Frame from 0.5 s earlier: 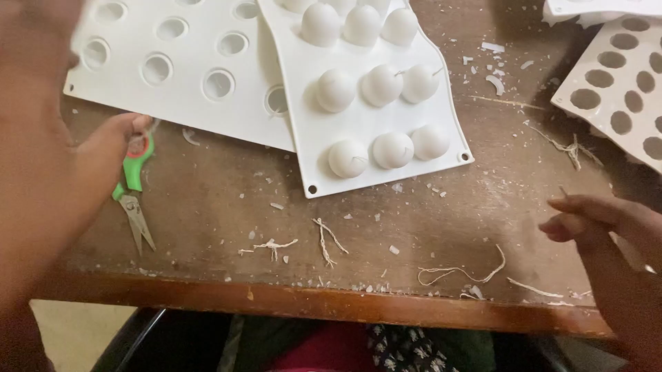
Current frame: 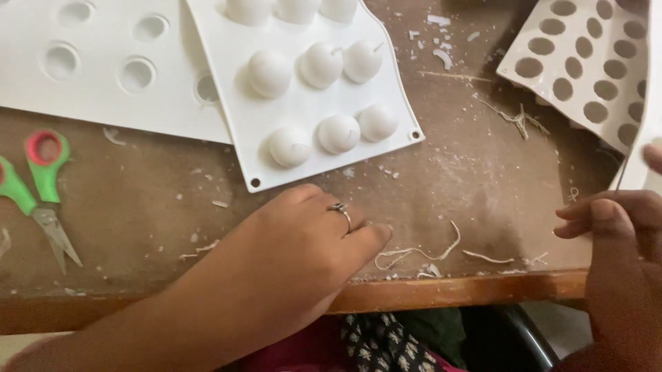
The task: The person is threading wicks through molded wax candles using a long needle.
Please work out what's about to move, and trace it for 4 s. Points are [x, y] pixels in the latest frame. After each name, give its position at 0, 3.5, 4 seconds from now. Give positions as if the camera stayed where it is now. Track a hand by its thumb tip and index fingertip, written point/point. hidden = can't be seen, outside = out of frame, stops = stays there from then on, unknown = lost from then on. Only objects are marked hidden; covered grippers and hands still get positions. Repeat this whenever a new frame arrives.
left hand: [347, 246]/[374, 228] [122, 104]/[53, 127] [244, 177]/[315, 131]
right hand: [610, 202]/[585, 210] [550, 205]/[545, 183] [603, 232]/[596, 205]

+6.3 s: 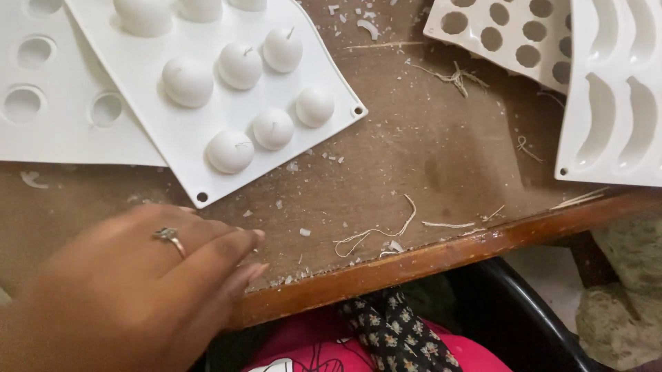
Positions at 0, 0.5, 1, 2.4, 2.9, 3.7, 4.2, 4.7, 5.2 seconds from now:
long metal needle: hidden [421, 187] [365, 189] [377, 156] [392, 164] [377, 158] stops
white cotton wick: hidden [389, 180] [353, 201] [354, 213] [353, 209] stops
left hand: [256, 279]/[247, 247] [365, 245]/[359, 190] [346, 222]/[349, 211] [338, 236]/[339, 220] [334, 233]/[330, 215] [335, 231]/[336, 215] [335, 227]/[331, 215] [332, 229]/[333, 213] [332, 232]/[331, 213]
right hand: [579, 77]/[575, 73] [405, 206]/[397, 206] [372, 239]/[371, 221] [379, 207]/[370, 198] [377, 217]/[378, 209] [374, 206]/[365, 199] [367, 215]/[360, 197] [371, 203]/[366, 195] [367, 202]/[362, 198]

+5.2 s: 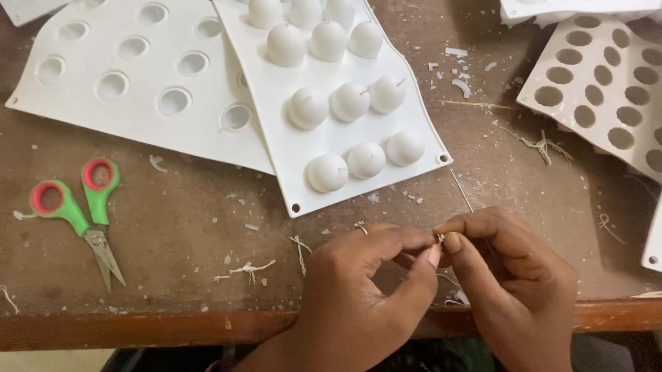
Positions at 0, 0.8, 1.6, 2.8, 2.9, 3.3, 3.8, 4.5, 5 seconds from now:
long metal needle: [468, 204] [467, 205] [472, 208] [476, 211] [481, 214] [610, 182] [549, 205] [471, 233] [481, 232]
white cotton wick: [440, 239] [438, 244] [434, 247] [435, 251] [423, 271] [417, 229] [425, 250] [440, 236] [445, 252]
thin crumpled wick strand: hidden hidden hidden hidden hidden [497, 228] [528, 221] [570, 210] [570, 210]
left hand: [430, 256]/[429, 240] [426, 255]/[428, 244] [425, 253]/[420, 246] [431, 241]/[426, 244] [430, 240]/[424, 244] [415, 228]/[411, 237] [421, 230]/[412, 239] [446, 253]/[435, 248] [428, 237]/[422, 240]
right hand: [451, 238]/[445, 234] [451, 246]/[448, 237] [452, 245]/[449, 239] [467, 253]/[459, 247] [470, 253]/[462, 248] [590, 237]/[576, 245] unknown

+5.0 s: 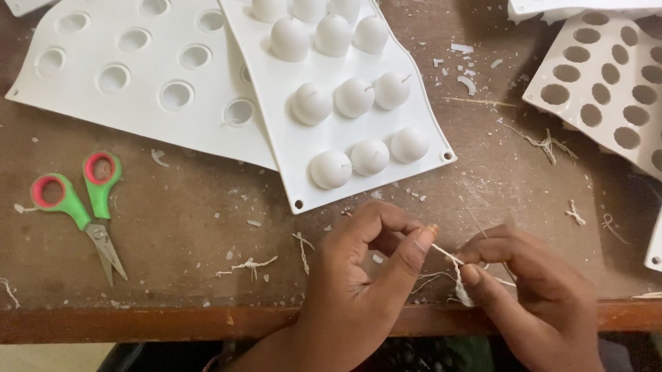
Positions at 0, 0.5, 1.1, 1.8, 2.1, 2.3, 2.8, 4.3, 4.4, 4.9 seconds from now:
long metal needle: [483, 232] [486, 216] [454, 210] [451, 220] [439, 224] [427, 226] [399, 231] [363, 222] [365, 220] hidden
white cotton wick: [447, 254] [428, 247] [466, 215] [461, 238] [449, 252] [448, 254] [453, 230] [413, 236] [417, 236] [454, 226]
white wick strand: hidden hidden hidden hidden hidden hidden hidden [543, 252] [548, 212] [548, 212]
left hand: [431, 240]/[425, 243] [402, 225]/[415, 225] [482, 302]/[471, 285] [439, 243]/[438, 214] [440, 244]/[448, 236] [417, 224]/[424, 222] [446, 255]/[450, 235] [404, 215]/[418, 216] [409, 218]/[419, 219] [442, 244]/[455, 232]
right hand: [470, 275]/[465, 265] [474, 262]/[473, 254] [481, 250]/[455, 246] [454, 269]/[440, 263] [439, 283]/[431, 276] [438, 286]/[427, 282] [444, 273]/[433, 256] [583, 212]/[584, 210] [572, 211]/[600, 192] [452, 246]/[434, 223]

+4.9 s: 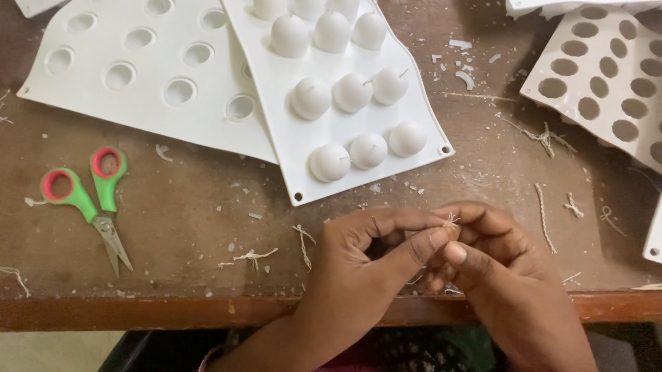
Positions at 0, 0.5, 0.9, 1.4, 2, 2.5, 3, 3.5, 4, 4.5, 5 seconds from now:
long metal needle: hidden hidden hidden hidden [381, 239] [378, 237] [395, 234] [411, 231] [428, 228] [434, 236] [431, 226]
white cotton wick: [451, 222] [441, 241] [466, 253] [449, 230] [455, 230] [452, 225] [437, 223] [426, 238] [456, 220] [451, 206] [446, 204]
left hand: [438, 238]/[451, 228] [422, 231]/[428, 228] [434, 242]/[439, 246] [422, 233]/[426, 237] [446, 265]/[446, 227] [434, 241]/[435, 236] [423, 229]/[426, 236] [377, 193]/[419, 197] [427, 235]/[440, 215] [431, 243]/[448, 222] [431, 235]/[446, 214]
right hand: [450, 242]/[433, 221] [461, 260]/[457, 252] [516, 268]/[512, 266] [508, 238]/[478, 211] [476, 229]/[493, 208] [468, 234]/[475, 220] [446, 237]/[452, 219] [441, 246]/[440, 230] [471, 225]/[472, 214] [457, 208]/[460, 199] [453, 208]/[462, 195]

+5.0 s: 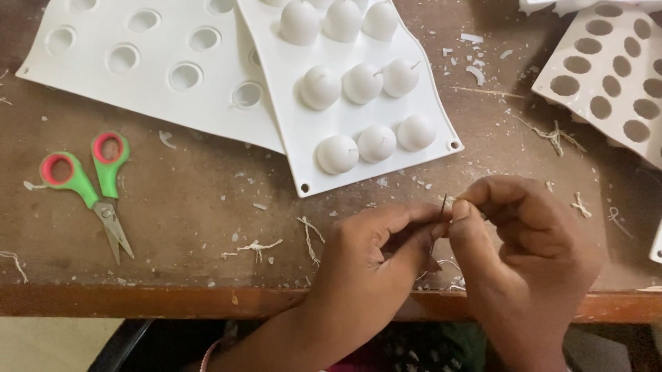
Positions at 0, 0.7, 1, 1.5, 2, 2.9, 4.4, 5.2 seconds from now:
long metal needle: [439, 222] [438, 219] [440, 218] [438, 218] [439, 219] [437, 221] [436, 217] [392, 232]
white cotton wick: [454, 200] [452, 198] [450, 199] [447, 200] [447, 200] [457, 195] [441, 199] [445, 215]
left hand: [439, 231]/[454, 211] [439, 228]/[452, 212] [439, 228]/[450, 213] [438, 230]/[450, 215] [439, 229]/[450, 213] [436, 233]/[450, 219] [432, 233]/[451, 214] [435, 225]/[441, 221]
right hand: [461, 205]/[471, 192] [458, 202]/[469, 189] [456, 206]/[467, 188] [456, 205]/[465, 188] [457, 204]/[464, 189] [464, 198]/[468, 189] [450, 205]/[457, 201] [448, 222]/[460, 211]

